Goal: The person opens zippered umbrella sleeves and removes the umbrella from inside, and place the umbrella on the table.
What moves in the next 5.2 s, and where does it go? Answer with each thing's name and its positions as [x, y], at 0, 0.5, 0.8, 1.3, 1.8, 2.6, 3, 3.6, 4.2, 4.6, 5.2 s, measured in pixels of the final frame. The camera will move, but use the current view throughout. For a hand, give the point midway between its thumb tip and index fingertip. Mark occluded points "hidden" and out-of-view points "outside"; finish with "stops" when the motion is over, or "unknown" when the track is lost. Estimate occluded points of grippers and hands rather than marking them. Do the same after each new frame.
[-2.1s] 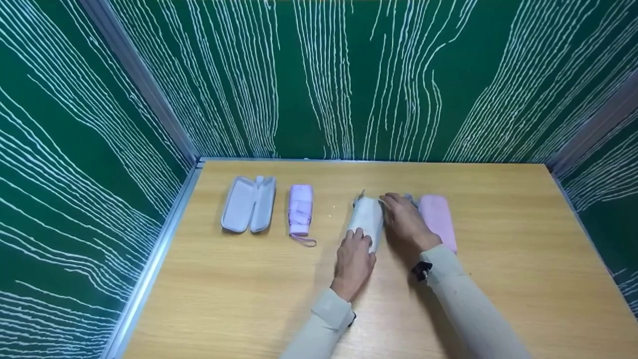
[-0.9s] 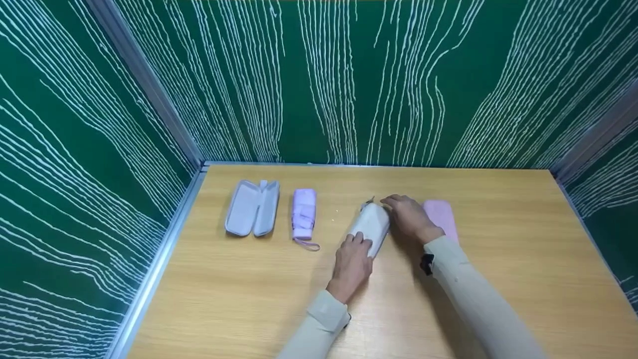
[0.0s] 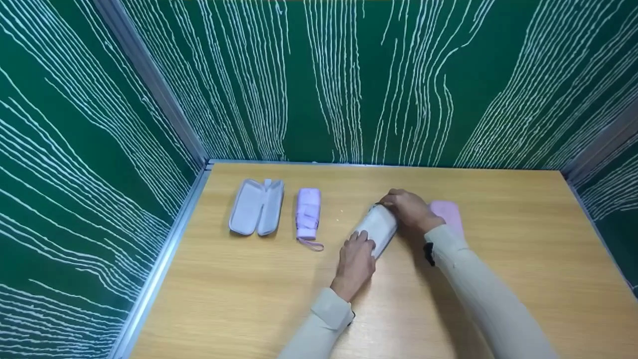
right hand: [397, 202] [398, 205] [396, 207] [394, 209] [392, 208] [393, 205] [393, 205] [398, 208] [404, 207] [412, 210] [418, 215]

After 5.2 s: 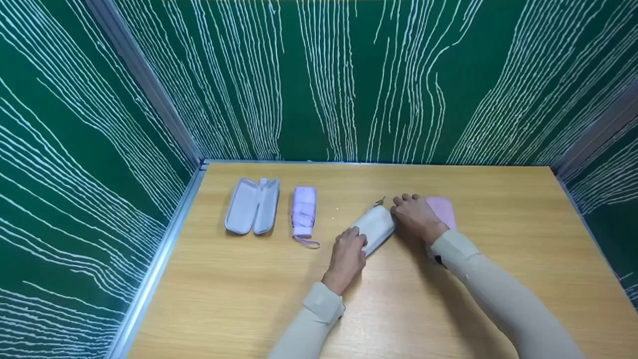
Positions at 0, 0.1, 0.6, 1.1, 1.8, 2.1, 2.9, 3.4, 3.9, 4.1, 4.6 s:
right hand: [412, 211] [413, 212] [414, 214] [418, 217] [418, 223] [416, 224] [409, 231] [406, 231] [406, 231] [405, 232] [402, 236]

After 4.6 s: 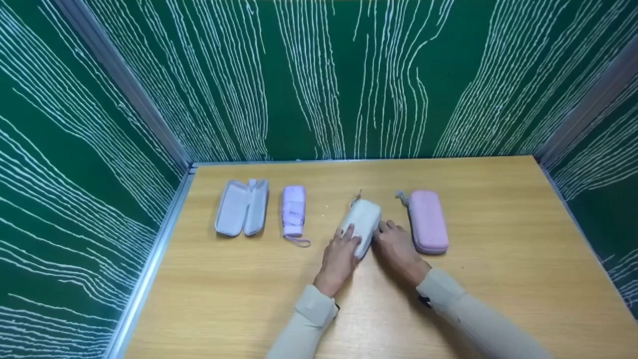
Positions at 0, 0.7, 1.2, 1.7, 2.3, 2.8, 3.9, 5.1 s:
right hand: [390, 230] [389, 238] [389, 244] [389, 247] [394, 248] [395, 248] [397, 252] [400, 252]

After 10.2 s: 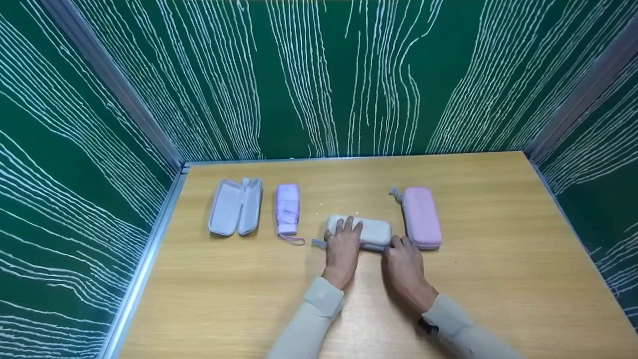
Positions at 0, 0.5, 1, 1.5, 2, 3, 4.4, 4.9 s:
right hand: [404, 248] [400, 247] [397, 247] [398, 246] [394, 247] [386, 247] [370, 248] [373, 248]

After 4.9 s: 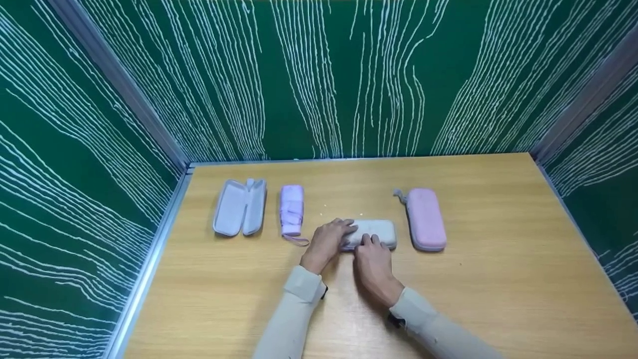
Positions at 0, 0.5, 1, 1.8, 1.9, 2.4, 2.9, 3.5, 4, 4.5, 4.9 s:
right hand: [376, 249] [377, 249] [372, 249] [373, 249] [375, 248] [383, 240] [384, 232] [384, 230] [382, 232] [381, 237] [382, 238]

